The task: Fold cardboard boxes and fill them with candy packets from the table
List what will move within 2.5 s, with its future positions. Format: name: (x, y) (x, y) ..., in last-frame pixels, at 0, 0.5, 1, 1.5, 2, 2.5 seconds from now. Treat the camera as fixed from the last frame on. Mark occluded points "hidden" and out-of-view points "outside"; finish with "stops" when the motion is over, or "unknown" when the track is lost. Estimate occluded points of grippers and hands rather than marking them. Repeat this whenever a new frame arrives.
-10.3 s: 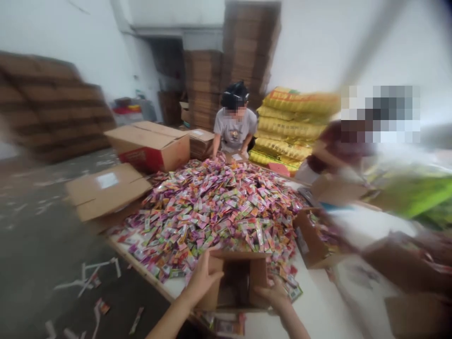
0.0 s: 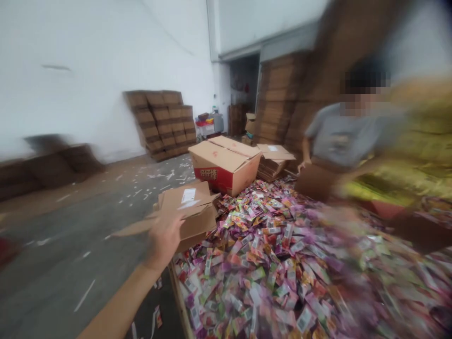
small brown cardboard box with white label: (180, 205) outside hidden hidden hidden hidden

